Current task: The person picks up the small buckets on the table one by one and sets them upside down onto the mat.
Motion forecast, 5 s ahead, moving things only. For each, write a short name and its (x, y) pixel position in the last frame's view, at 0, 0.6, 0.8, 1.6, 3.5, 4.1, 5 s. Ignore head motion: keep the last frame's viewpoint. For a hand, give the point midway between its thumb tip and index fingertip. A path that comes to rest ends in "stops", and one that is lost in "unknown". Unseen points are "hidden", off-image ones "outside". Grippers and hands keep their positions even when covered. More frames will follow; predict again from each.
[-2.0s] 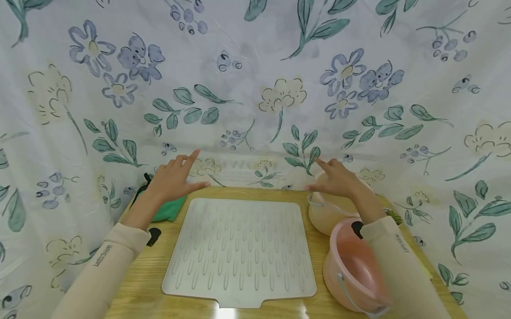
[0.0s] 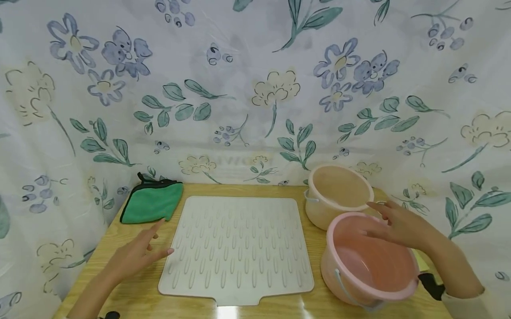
pink bucket: (369, 261) (369, 261) (369, 261) (369, 261) (360, 257) (345, 249) (313, 235)
left hand: (163, 233) (166, 253) (166, 260) (164, 269) stops
right hand: (359, 218) (374, 231) (383, 236) (403, 251) (401, 266) (384, 258) (349, 243)

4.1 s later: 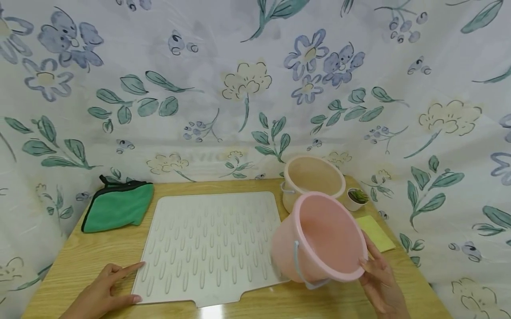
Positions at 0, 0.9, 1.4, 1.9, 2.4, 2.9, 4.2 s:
pink bucket: (319, 239) (289, 228) (274, 223) (263, 221) (257, 220) (250, 220) (240, 220)
left hand: (136, 279) (135, 280) (136, 280) (136, 281) (136, 281) (147, 268) (181, 226)
right hand: (355, 245) (323, 233) (308, 229) (296, 227) (289, 225) (283, 225) (276, 228)

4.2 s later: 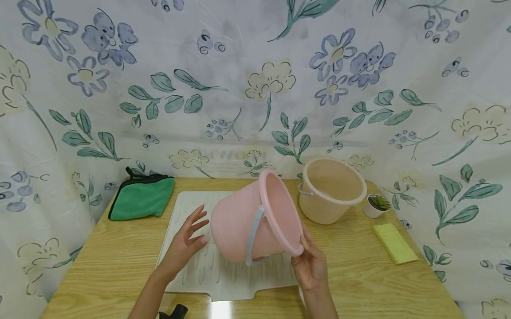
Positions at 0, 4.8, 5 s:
right hand: (293, 229) (258, 236) (258, 236)

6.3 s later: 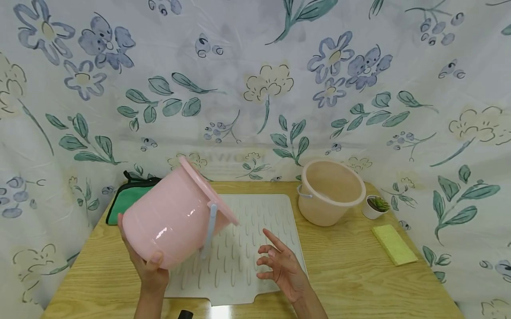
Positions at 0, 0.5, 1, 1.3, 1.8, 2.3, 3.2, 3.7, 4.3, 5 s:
pink bucket: (176, 215) (173, 213) (176, 209) (174, 201) (177, 186) (183, 180) (184, 185) (181, 193) (176, 205) (185, 220)
left hand: (135, 230) (134, 229) (140, 226) (143, 219) (158, 199) (173, 189) (178, 184) (174, 192) (173, 197) (195, 193)
right hand: (261, 241) (260, 241) (261, 242) (261, 242) (260, 244) (260, 244) (278, 235) (298, 226) (317, 225) (338, 222)

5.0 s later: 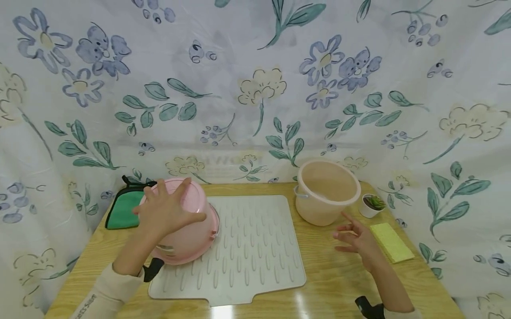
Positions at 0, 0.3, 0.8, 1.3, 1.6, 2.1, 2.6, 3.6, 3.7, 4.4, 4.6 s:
left hand: (192, 196) (197, 193) (200, 192) stops
right hand: (334, 221) (338, 219) (345, 211) (351, 203) (354, 201) (356, 189) (355, 183) (353, 179) (353, 180) (352, 186) (352, 186)

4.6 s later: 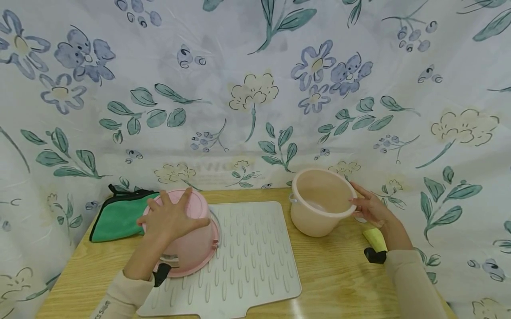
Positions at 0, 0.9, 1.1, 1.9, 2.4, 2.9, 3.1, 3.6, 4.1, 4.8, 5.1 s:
beige bucket: (322, 202) (325, 202) (327, 202) (324, 203) (323, 203) (321, 205) (320, 205) (318, 209) (317, 211) (315, 212) (313, 214)
left hand: (194, 202) (195, 202) (195, 202) (195, 203) (195, 202) (195, 202) (195, 202) (195, 202) (193, 202) (200, 201) (205, 203)
right hand: (346, 191) (347, 194) (352, 196) (351, 207) (353, 210) (353, 213) (353, 214) (350, 220) (349, 227) (344, 236) (342, 238)

